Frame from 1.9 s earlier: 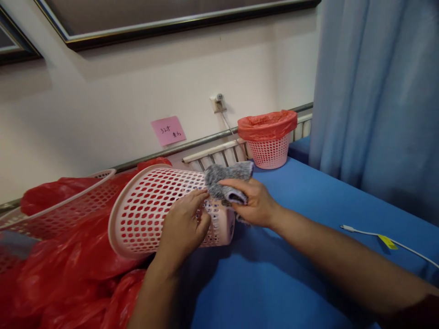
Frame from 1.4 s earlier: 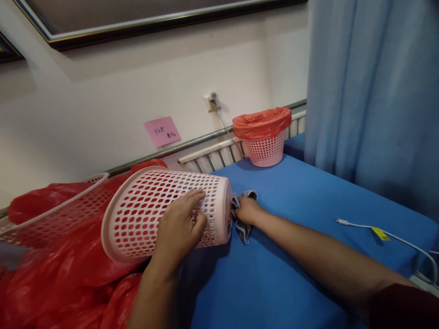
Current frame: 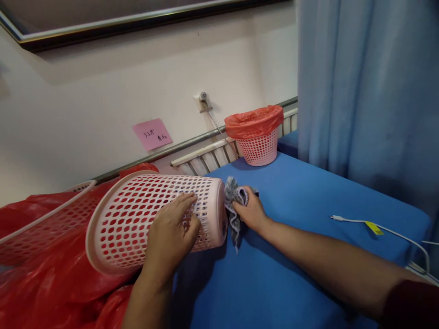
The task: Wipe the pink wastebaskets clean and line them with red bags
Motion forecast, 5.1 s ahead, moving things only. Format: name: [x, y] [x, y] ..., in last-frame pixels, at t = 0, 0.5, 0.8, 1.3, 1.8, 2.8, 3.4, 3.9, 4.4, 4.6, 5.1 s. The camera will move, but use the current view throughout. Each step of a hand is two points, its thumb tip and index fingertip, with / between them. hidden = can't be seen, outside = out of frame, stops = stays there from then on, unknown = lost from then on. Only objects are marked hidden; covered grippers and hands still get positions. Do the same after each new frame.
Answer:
gray cleaning cloth: [235, 205] [234, 193] [238, 213] [237, 224] [239, 224] [242, 244] [222, 238] [240, 178] [231, 193] [236, 215] [232, 208]
right hand: [232, 206]/[230, 195] [231, 198]/[228, 182] [237, 223]/[232, 219] [233, 224]/[228, 214] [236, 225]/[229, 216] [236, 247]/[230, 235] [232, 263]/[218, 257] [236, 197]/[230, 177] [224, 183]/[225, 182] [224, 210]/[227, 207] [229, 210]/[225, 198]

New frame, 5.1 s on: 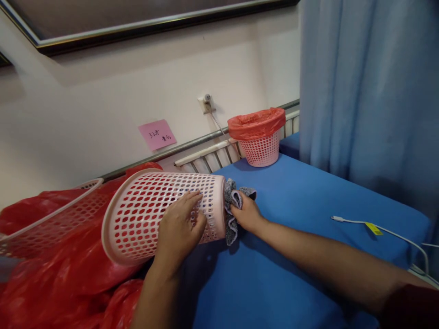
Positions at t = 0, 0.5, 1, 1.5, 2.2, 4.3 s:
pink perforated wastebasket: [165, 214] [166, 211] [166, 210] [166, 210] [168, 207] [211, 205]
gray cleaning cloth: [234, 207] [233, 200] [232, 201] [237, 197] [236, 198] [173, 233]
left hand: [197, 212]/[203, 196] [199, 211]/[203, 195] [200, 210]/[202, 196] [200, 210]/[202, 196] [199, 211]/[202, 196] [177, 243]/[180, 230]
right hand: [231, 209]/[227, 198] [230, 201]/[226, 188] [231, 200]/[226, 191] [235, 200]/[231, 192] [235, 200]/[229, 190] [180, 268]/[147, 250]

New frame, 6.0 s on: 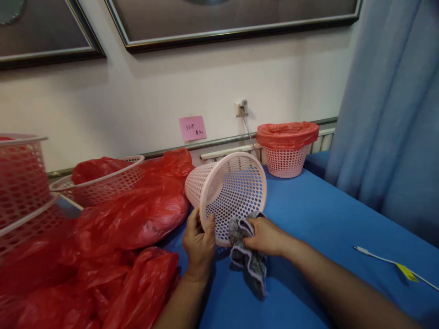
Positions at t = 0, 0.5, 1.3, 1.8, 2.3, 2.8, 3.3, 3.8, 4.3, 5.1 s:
pink perforated wastebasket: [228, 196] [232, 191] [231, 195] [231, 196] [233, 195] [232, 196] [232, 196] [242, 194] [248, 187] [239, 195]
gray cleaning cloth: [247, 249] [257, 222] [269, 189] [261, 207] [253, 226] [254, 222] [226, 237] [244, 220] [240, 218] [259, 202]
left hand: [211, 214]/[202, 205] [194, 216]/[205, 203] [213, 215]/[208, 202] [214, 215]/[208, 201] [214, 215]/[207, 201] [214, 216]/[208, 202] [212, 217]/[208, 203] [220, 217]/[213, 205] [233, 223]/[234, 226] [210, 217]/[206, 230]

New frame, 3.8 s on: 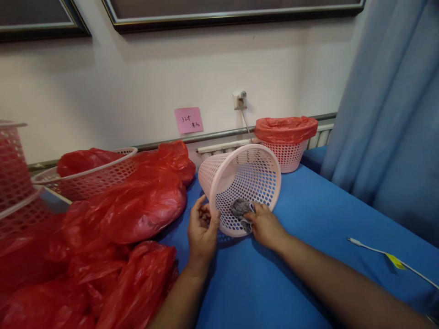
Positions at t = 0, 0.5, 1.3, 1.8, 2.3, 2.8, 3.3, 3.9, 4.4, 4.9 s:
pink perforated wastebasket: [240, 187] [246, 180] [237, 188] [239, 182] [246, 180] [240, 189] [254, 183] [245, 185] [236, 189] [244, 180]
gray cleaning cloth: [241, 213] [237, 211] [256, 196] [241, 214] [258, 198] [233, 224] [250, 210] [262, 191] [253, 203] [244, 214]
left hand: [218, 210]/[210, 199] [231, 217]/[231, 219] [207, 210]/[203, 223] [238, 222]/[235, 222] [228, 215]/[228, 220] [209, 211]/[206, 213] [252, 231]/[249, 226] [221, 213]/[218, 224] [212, 211]/[207, 216] [242, 225]/[242, 227]
right hand: [255, 220]/[244, 213] [254, 218]/[240, 212] [266, 203]/[259, 206] [247, 222]/[241, 193] [268, 203]/[257, 198] [251, 234]/[233, 230] [252, 220]/[245, 210] [268, 207]/[256, 199] [263, 213]/[252, 208] [252, 219]/[242, 210]

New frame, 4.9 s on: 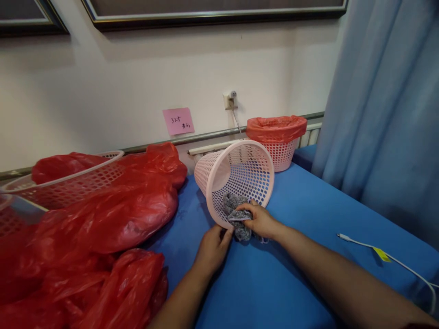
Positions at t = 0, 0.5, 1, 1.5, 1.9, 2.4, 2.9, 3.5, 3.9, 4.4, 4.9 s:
pink perforated wastebasket: [235, 182] [235, 186] [230, 191] [244, 181] [238, 183] [242, 186] [235, 192] [239, 193] [239, 191] stops
gray cleaning cloth: [237, 216] [255, 191] [251, 188] [237, 212] [237, 215] [236, 212] [239, 208] [238, 179] [247, 208] [227, 228] [183, 236]
left hand: [234, 228]/[235, 229] [214, 217]/[214, 223] [203, 216]/[200, 223] [238, 229]/[236, 238] [229, 233]/[227, 231] [214, 217]/[214, 221] [209, 221]/[208, 226] [211, 221]/[212, 229] [206, 220]/[207, 226] [206, 219]/[206, 228] [205, 219]/[209, 225]
right hand: [245, 221]/[235, 212] [259, 204]/[250, 198] [262, 201]/[250, 199] [242, 220]/[234, 209] [243, 225]/[234, 214] [249, 217]/[238, 213] [254, 216]/[241, 210] [240, 184]/[238, 168] [258, 213]/[250, 214] [230, 235]/[218, 224] [203, 251]/[188, 252]

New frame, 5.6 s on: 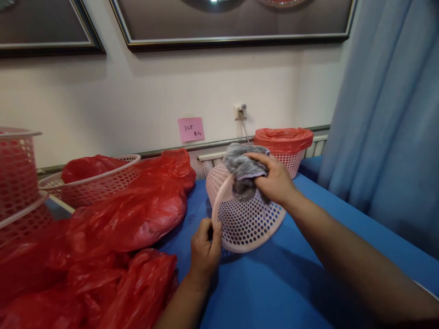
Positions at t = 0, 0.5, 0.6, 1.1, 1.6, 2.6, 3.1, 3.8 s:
pink perforated wastebasket: [245, 203] [241, 196] [235, 190] [232, 190] [237, 193] [238, 191] [238, 193] [237, 196]
gray cleaning cloth: [245, 166] [274, 214] [263, 224] [243, 213] [233, 259] [237, 243] [261, 207] [258, 181]
left hand: [220, 223]/[218, 236] [221, 222]/[221, 233] [219, 220]/[219, 230] [223, 222]/[221, 232] [206, 219]/[218, 223] [226, 221]/[223, 228] [227, 223]/[226, 230] [223, 223]/[224, 229]
right hand: [254, 177]/[245, 157] [274, 215]/[271, 212] [260, 226]/[258, 221] [252, 211]/[251, 202] [251, 262]/[233, 257] [247, 255]/[231, 244] [270, 221]/[263, 210] [263, 188]/[258, 179]

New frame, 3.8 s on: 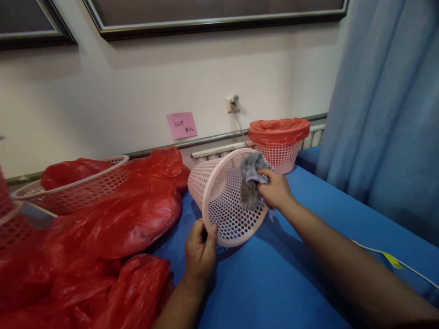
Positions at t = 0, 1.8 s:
gray cleaning cloth: [253, 177] [267, 178]
right hand: [259, 184]/[253, 175] [270, 178]/[269, 176]

